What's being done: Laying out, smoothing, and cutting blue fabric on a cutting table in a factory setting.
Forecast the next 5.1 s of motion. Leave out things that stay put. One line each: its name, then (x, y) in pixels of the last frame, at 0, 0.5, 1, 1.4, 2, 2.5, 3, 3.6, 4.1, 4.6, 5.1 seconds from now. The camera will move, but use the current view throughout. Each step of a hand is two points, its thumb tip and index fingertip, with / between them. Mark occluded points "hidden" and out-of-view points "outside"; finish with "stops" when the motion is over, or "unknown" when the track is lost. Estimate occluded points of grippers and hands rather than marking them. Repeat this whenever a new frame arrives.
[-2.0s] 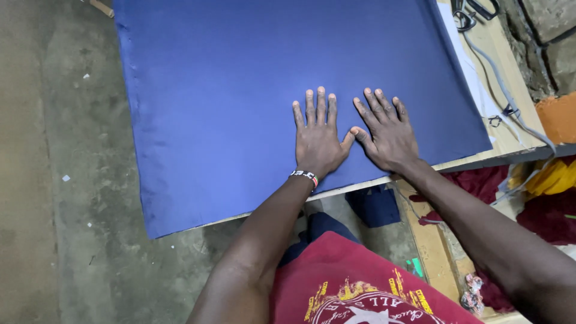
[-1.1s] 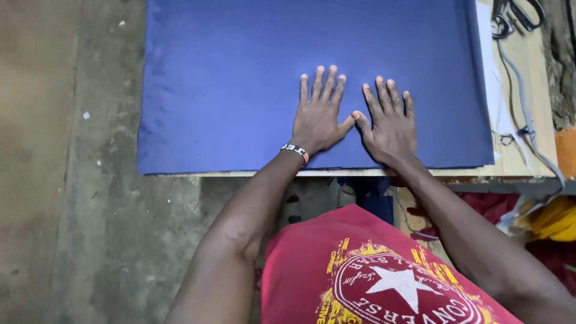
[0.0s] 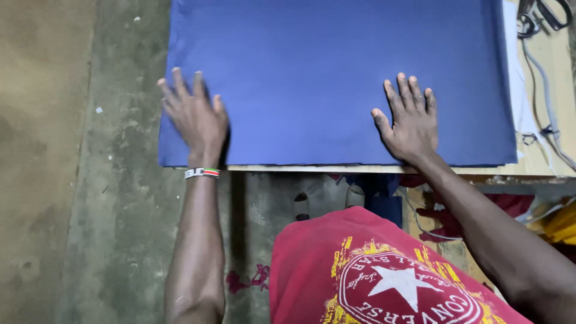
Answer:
left hand: (220, 104)/(208, 82) (384, 103)/(367, 71) (386, 102)/(367, 70) unknown
right hand: (374, 112)/(388, 84) (381, 110)/(389, 84) (381, 127)/(389, 99) (383, 146)/(389, 118) (384, 151)/(392, 121) (406, 106)/(418, 82) (458, 109)/(491, 88) (468, 117)/(500, 95) (463, 115)/(496, 93) (461, 114)/(495, 88) (495, 92)/(499, 78)

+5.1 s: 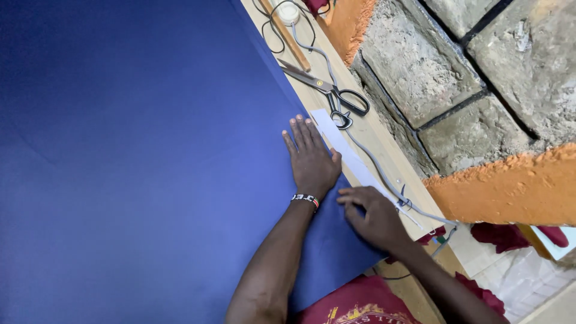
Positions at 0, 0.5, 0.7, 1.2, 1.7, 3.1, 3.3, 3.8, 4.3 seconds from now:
black-handled tailor scissors: (331, 92) (334, 92) (332, 91) (329, 89) (337, 92) (353, 174) (349, 170) (363, 170) (357, 134)
white paper strip: (347, 153) (347, 153) (347, 153) (347, 153) (347, 153) (362, 155) (361, 155) (354, 153) (354, 150)
left hand: (334, 152)/(309, 121) (335, 151)/(321, 122) (338, 150)/(326, 128) (322, 121)/(314, 110) (317, 118)/(316, 108) (313, 105)/(318, 123) (315, 104)/(319, 123) (324, 104)/(314, 113) (332, 132)/(317, 124)
right hand: (342, 203)/(339, 188) (345, 109)/(348, 89) (346, 107)/(354, 89) (340, 107)/(345, 97) (350, 116)/(351, 117) (366, 171)/(354, 205) (360, 165)/(349, 197) (363, 188)/(377, 204) (356, 169)/(377, 173)

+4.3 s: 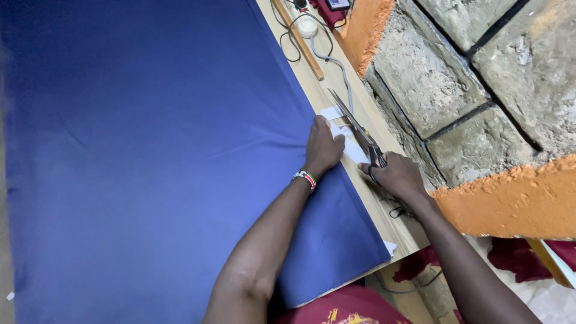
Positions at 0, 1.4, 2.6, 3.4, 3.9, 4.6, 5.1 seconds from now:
black-handled tailor scissors: (363, 137) (347, 158) hidden hidden hidden hidden hidden
left hand: (339, 135)/(325, 127) (405, 287)/(393, 254) outside outside outside outside outside
right hand: (360, 170)/(381, 175) (305, 237)/(295, 196) (104, 300)/(116, 276) outside outside outside outside

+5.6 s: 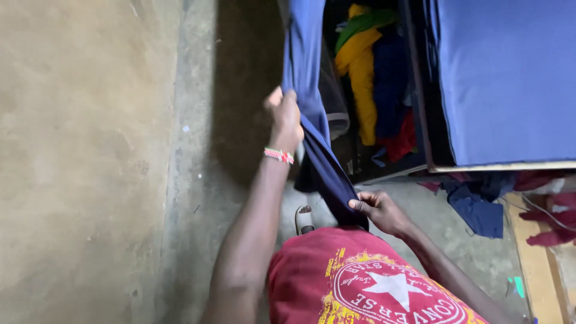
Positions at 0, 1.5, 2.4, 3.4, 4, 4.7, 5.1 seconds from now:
blue fabric sheet: (311, 108) (331, 84) (341, 91) (335, 48) (326, 38) (338, 46) (343, 50)
left hand: (293, 96)/(295, 86) (340, 192)/(344, 182) (252, 144)/(263, 149) (337, 130)/(354, 103) (327, 107)/(343, 90) (339, 120)/(346, 124) (351, 126)/(353, 136)
right hand: (346, 206)/(350, 213) (338, 176)/(346, 189) (415, 160)/(409, 159) (373, 129)/(362, 128) (373, 123)/(369, 127) (351, 120)/(356, 119) (359, 132)/(365, 131)

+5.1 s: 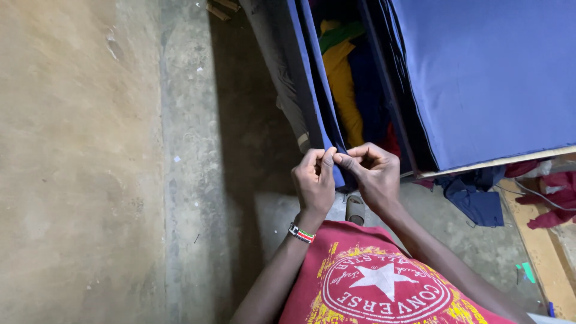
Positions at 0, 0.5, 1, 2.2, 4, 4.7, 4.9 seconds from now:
blue fabric sheet: (311, 81) (309, 96) (304, 98) (304, 105) (221, 87) (256, 73) (331, 53)
left hand: (329, 151)/(333, 160) (326, 162)/(332, 169) (328, 173)/(325, 186) (338, 179)/(331, 197) outside (16, 201)/(51, 184) (138, 152)/(138, 158)
right hand: (338, 156)/(344, 154) (340, 172)/(336, 161) (336, 177)/(335, 174) (343, 173)/(329, 161) (256, 115)/(240, 124) (455, 87)/(466, 115) (523, 64)/(541, 94)

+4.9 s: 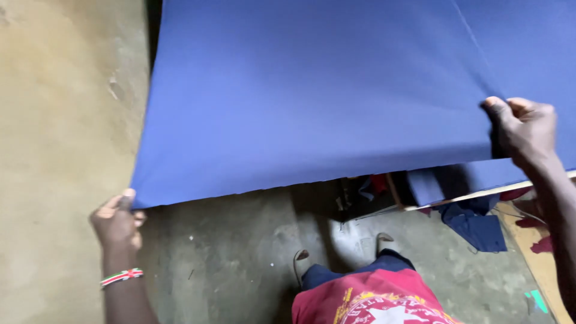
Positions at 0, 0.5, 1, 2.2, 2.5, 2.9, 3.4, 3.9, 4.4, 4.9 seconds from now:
blue fabric sheet: (311, 95) (475, 65) (423, 55) (502, 34) (527, 50) (527, 59) (533, 74) (536, 83) (540, 96) (548, 103)
left hand: (132, 189)/(131, 195) (289, 130)/(285, 128) (354, 128)/(355, 138) (355, 149)/(355, 156) (374, 144)/(372, 147) (368, 152)/(364, 155) (373, 161)/(371, 164) (382, 175)/(378, 178) (388, 186)/(385, 190) (395, 188)/(397, 194)
right hand: (487, 99)/(507, 127) outside outside outside outside outside outside outside outside outside

